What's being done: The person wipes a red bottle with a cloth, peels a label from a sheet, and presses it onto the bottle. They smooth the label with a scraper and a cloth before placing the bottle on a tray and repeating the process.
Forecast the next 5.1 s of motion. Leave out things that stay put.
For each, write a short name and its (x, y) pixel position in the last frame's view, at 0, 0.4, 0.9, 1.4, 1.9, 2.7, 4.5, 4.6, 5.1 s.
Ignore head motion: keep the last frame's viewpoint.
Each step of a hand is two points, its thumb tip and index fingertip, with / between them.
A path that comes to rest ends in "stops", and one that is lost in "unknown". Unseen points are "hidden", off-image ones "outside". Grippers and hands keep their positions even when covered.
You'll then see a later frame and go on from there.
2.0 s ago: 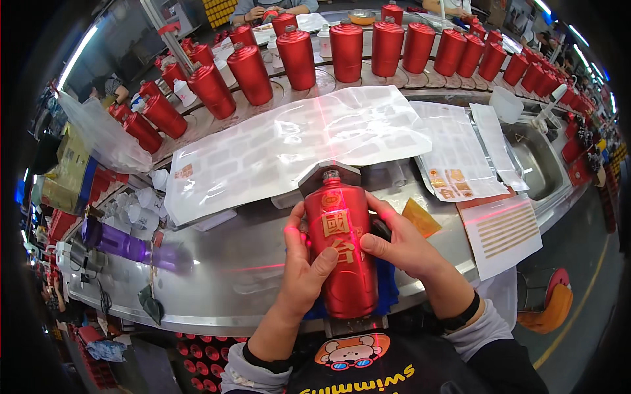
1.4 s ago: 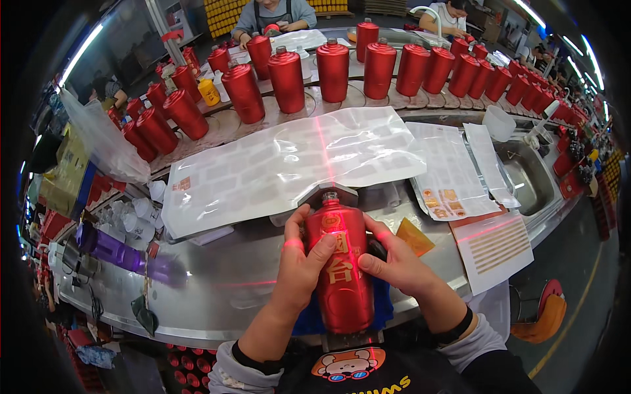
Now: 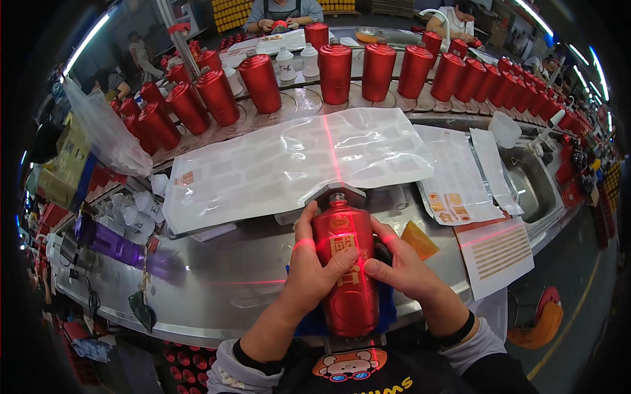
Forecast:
dark green scraper: (383, 252) (382, 251) (382, 247) (381, 248) (381, 249) (382, 252) (395, 261) (391, 262) (390, 267)
left hand: (352, 250)/(312, 205) (353, 242)/(312, 205) (355, 244)/(314, 207) (352, 240)/(312, 206) (338, 233)/(318, 206) unknown

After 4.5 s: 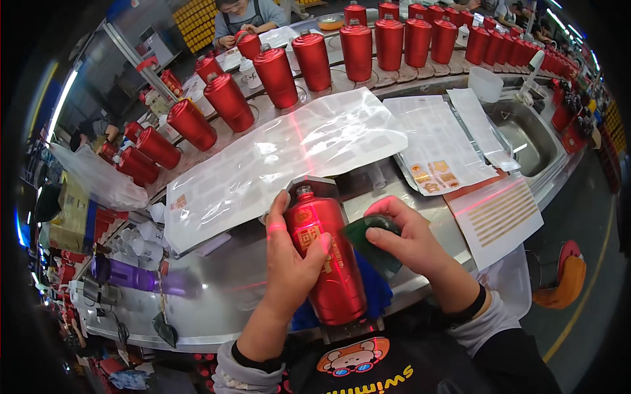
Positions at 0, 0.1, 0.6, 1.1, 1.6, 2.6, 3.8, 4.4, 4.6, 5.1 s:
dark green scraper: (373, 242) (370, 244) (368, 250) (359, 239) (363, 247) (371, 238) (363, 217) (363, 208) (355, 205) (354, 220)
left hand: (325, 236)/(282, 196) (326, 234)/(283, 194) (324, 239)/(283, 194) (324, 241)/(286, 197) (332, 263)/(290, 207) (360, 322)/(336, 274) (305, 242)/(283, 207) (310, 211)/(304, 207) (308, 208)/(302, 204) (310, 208)/(298, 200)
right hand: (370, 231)/(367, 213) (364, 235)/(360, 220) (362, 241)/(353, 225) (364, 264)/(338, 241) (370, 266)/(344, 251) (371, 261)/(350, 242) (350, 204)/(342, 197) (365, 204)/(351, 185) (368, 229)/(339, 208) (363, 241)/(330, 224)

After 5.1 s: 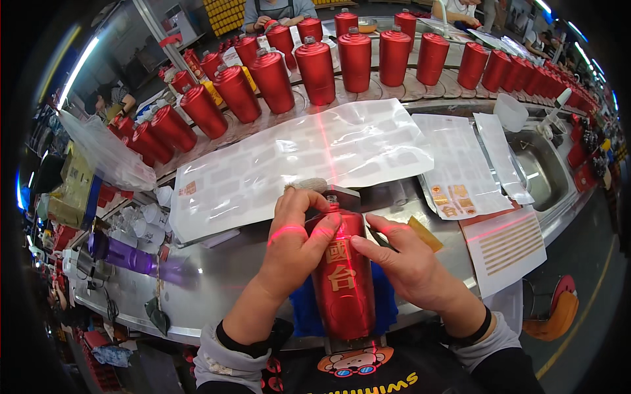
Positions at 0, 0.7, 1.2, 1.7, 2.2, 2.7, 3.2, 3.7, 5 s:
red bottle with gold characters: (342, 274) (335, 272) (325, 273) (312, 273) (307, 275) (307, 272) (312, 271) (337, 272) (337, 272)
dark green scraper: (379, 237) (320, 201) (355, 227) (322, 224) (355, 232) (287, 241) (335, 322) (423, 260) hidden
left hand: (336, 219)/(324, 209) (346, 309)/(349, 281) (325, 266)/(313, 223) (301, 304)/(276, 253) (319, 306)/(318, 260) (317, 327)/(273, 280) (326, 330)/(283, 280) (347, 318)/(353, 275) (271, 233)/(272, 211)
right hand: (383, 259)/(356, 239) (333, 207)/(336, 186) (348, 221)/(349, 198) (324, 220)/(326, 201) (345, 231)/(349, 213) (296, 260)/(297, 252) (334, 320)/(330, 308) (425, 258)/(427, 234) (425, 148)/(428, 146)

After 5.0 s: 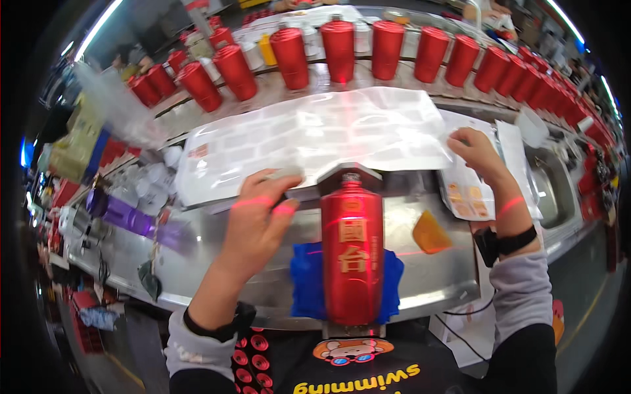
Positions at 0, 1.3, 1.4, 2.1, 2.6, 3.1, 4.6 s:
small gold and red label: (198, 151) (199, 156) (199, 155) (203, 130) (405, 179) (514, 168) hidden
left hand: (293, 201)/(297, 178) (186, 162)/(183, 166) (189, 157)/(183, 160) (195, 138)/(192, 135) (383, 193)/(381, 186) (342, 217)/(342, 215) (271, 207)/(271, 206)
right hand: (452, 143)/(455, 143) (459, 161)/(458, 150) (460, 162)/(459, 150) (456, 157)/(453, 142) (425, 182)/(415, 176) (516, 166)/(520, 165) (488, 151)/(486, 152)

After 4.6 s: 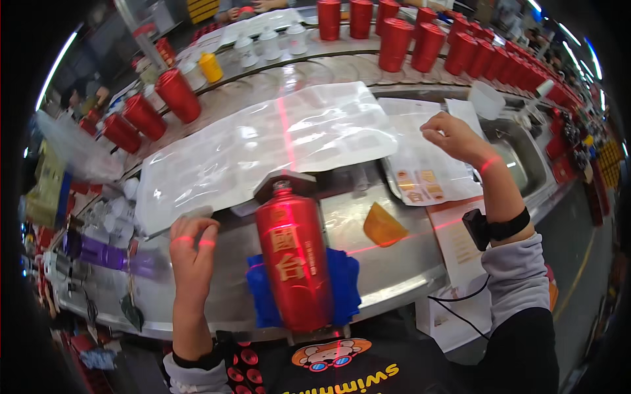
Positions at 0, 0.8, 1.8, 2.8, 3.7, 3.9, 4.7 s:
dark green scraper: hidden hidden hidden (182, 161) (212, 141) hidden hidden
large white backing sheet: (266, 148) (266, 148) (245, 159) (248, 160) (267, 146) (291, 134) (317, 115)
left hand: (208, 230)/(210, 228) (140, 225)/(138, 216) (145, 185)/(148, 178) (150, 182)/(157, 190) (145, 199)/(149, 201) (143, 197)/(138, 198) (278, 107)/(292, 108)
right hand: (429, 131)/(429, 133) (374, 113)/(373, 102) (143, 194)/(162, 181) (160, 177)/(165, 172) (184, 155)/(193, 151) (234, 128)/(242, 125) (376, 122)/(379, 118)

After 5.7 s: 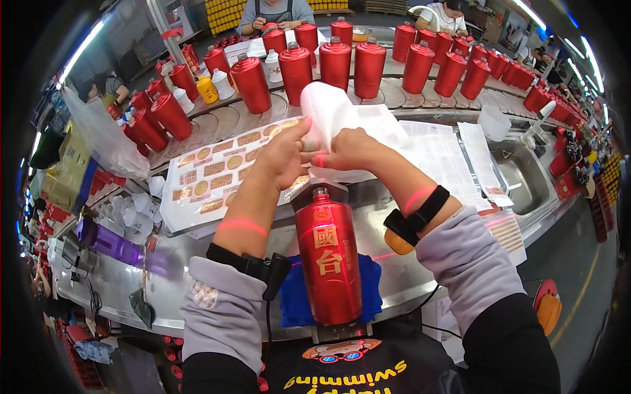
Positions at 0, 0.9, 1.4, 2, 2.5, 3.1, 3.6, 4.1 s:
red bottle with gold characters: (329, 260) (329, 260) (334, 256) (336, 257) (314, 264) (316, 261) (320, 263) (330, 258)
large white backing sheet: (347, 123) (450, 86) (579, 241) hidden hidden hidden hidden hidden
translucent plastic measuring cup: (494, 123) (494, 123) (494, 123) (494, 123) (493, 126) (513, 188) (513, 143) (417, 122)
left hand: (308, 123)/(312, 133) (263, 215)/(274, 199) (306, 286)/(286, 235) (331, 327)/(285, 258) (345, 337)/(276, 277) (334, 332)/(277, 276) (347, 330)/(289, 277) (346, 320)/(299, 277)
right hand: (312, 160)/(345, 157) (506, 88)/(491, 80) (597, 279)/(597, 267) (540, 191)/(544, 174) (496, 135)/(503, 131) (519, 204)/(519, 188) (525, 162)/(529, 151) (441, 134)/(444, 116)

